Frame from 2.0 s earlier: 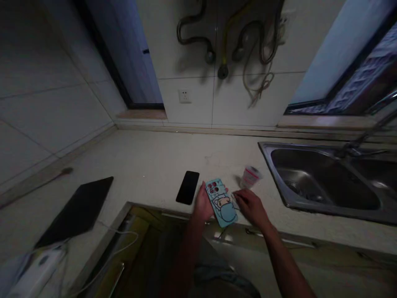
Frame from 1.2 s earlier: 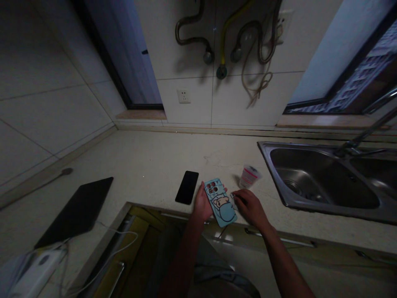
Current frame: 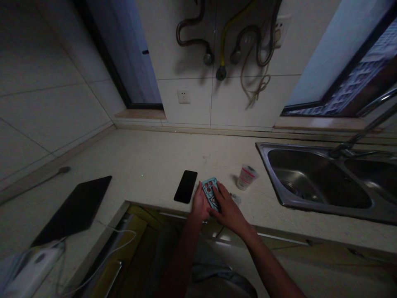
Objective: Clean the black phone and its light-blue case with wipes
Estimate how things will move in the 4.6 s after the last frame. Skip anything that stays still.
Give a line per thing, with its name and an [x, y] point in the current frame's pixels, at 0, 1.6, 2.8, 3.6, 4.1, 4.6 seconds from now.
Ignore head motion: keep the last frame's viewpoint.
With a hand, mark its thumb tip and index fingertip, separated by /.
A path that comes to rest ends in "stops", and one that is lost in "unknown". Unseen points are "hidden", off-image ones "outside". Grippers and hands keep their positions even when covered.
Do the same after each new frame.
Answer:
black phone: [185, 186] [189, 187] [208, 196] [201, 192] stops
light-blue cartoon phone case: [213, 196] [218, 193] [209, 197] [200, 194] stops
left hand: [202, 181]/[214, 181] [197, 186]/[189, 176] [207, 186]/[199, 175] [186, 177]/[186, 175] [190, 178]/[190, 177] [193, 177]/[192, 175]
right hand: [211, 209]/[212, 186] [220, 191]/[217, 181] [208, 192]/[207, 188] [208, 201]/[210, 194] [210, 199]/[213, 195] [215, 195]/[215, 200]

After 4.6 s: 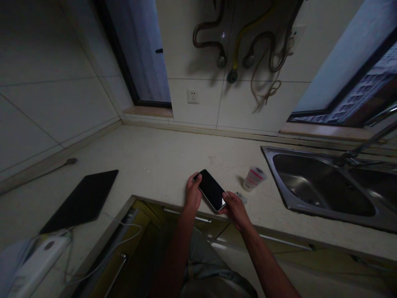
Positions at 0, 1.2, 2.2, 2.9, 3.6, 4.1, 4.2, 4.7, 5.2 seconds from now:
black phone: [211, 190] [206, 189] [194, 188] stops
light-blue cartoon phone case: [210, 191] [206, 190] [195, 189] stops
left hand: [201, 175]/[199, 173] [210, 186]/[199, 175] [197, 181]/[192, 175] [182, 185]/[183, 184] [181, 190]/[183, 190] [181, 191]/[183, 191] [181, 191]/[182, 191] [186, 185]/[182, 182] [201, 182]/[191, 172]
right hand: [223, 194]/[222, 199] [210, 196]/[212, 199] [235, 188]/[233, 182] [235, 193]/[232, 191] stops

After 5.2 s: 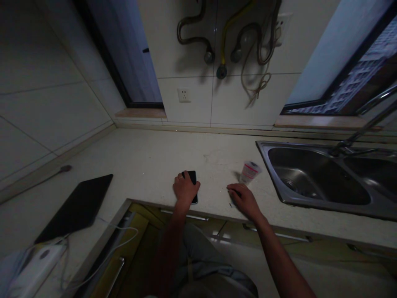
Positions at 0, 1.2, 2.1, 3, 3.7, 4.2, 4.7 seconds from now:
left hand: [196, 181]/[186, 171] [195, 185]/[181, 174] [196, 184]/[184, 171] [178, 186]/[180, 183] [178, 186]/[180, 184] [181, 186]/[181, 182] [188, 186]/[182, 181]

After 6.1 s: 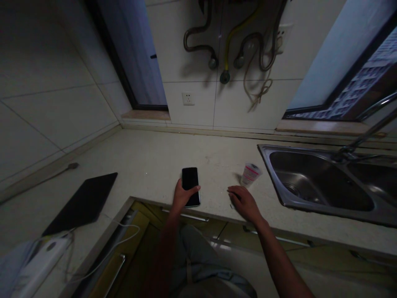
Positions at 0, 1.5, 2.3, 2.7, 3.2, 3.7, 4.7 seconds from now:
black phone: [191, 186] [192, 184] [191, 185] [194, 186] [196, 187] [197, 187] [201, 188]
light-blue cartoon phone case: [191, 187] [192, 185] [191, 186] [194, 187] [196, 188] [197, 188] [202, 188]
small white wipe: [231, 199] [231, 199] [231, 199] [225, 195] [217, 190] [209, 186] [222, 189]
left hand: [198, 186]/[188, 179] [194, 182]/[189, 180] [192, 180]/[190, 180] [195, 182]/[192, 182] [197, 183]/[195, 181] [198, 183]/[195, 183] [194, 179]/[197, 184]
right hand: [231, 194]/[227, 191] [231, 194]/[227, 191] [232, 193]/[228, 190] [228, 200]/[225, 196] [229, 196]/[222, 192] [211, 190]/[205, 186] [208, 206]/[209, 200]

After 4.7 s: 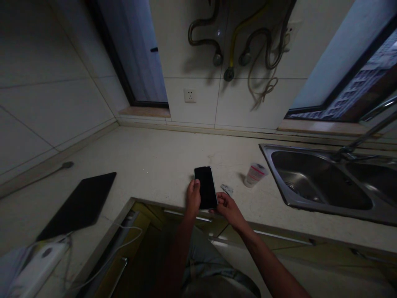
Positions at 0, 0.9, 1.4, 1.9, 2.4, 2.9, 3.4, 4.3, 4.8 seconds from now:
right hand: [213, 207]/[214, 200] [215, 211]/[208, 196] [219, 206]/[213, 194] [224, 205]/[215, 192] [224, 204]/[214, 192] [222, 204]/[213, 194] [217, 203]/[208, 191] [217, 204]/[207, 192] [221, 196]/[213, 188]

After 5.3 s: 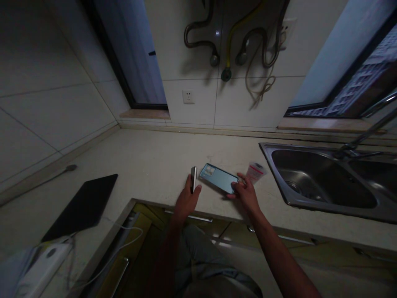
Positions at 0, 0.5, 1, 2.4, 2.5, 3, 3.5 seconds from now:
black phone: [194, 189] [186, 184] [186, 185] stops
light-blue cartoon phone case: [219, 179] [224, 181] [222, 186] [214, 188] stops
right hand: [233, 182]/[237, 174] [232, 187]/[237, 180] [229, 197]/[233, 187] [228, 204]/[225, 196] [232, 202]/[229, 194] [233, 199]/[230, 197] [234, 200]/[231, 198]

